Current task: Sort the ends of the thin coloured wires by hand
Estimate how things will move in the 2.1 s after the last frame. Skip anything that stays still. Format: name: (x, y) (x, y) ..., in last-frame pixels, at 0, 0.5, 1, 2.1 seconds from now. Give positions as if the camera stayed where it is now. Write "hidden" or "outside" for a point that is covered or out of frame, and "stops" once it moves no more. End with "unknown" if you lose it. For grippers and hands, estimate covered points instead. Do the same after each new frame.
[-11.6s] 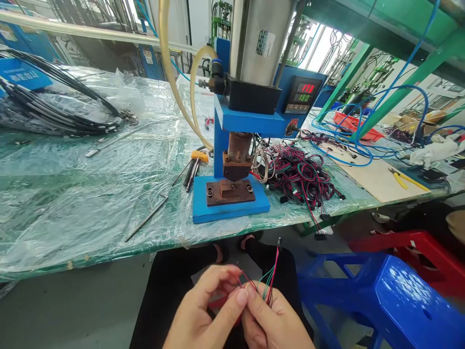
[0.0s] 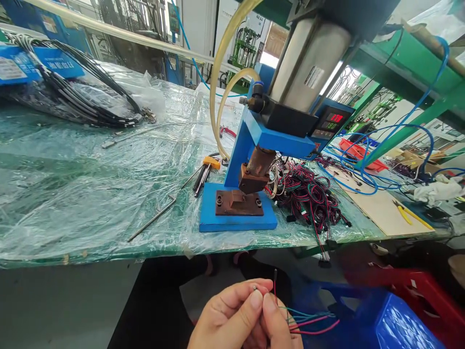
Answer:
bundle of thin coloured wires: hidden hidden (277, 310) (290, 330)

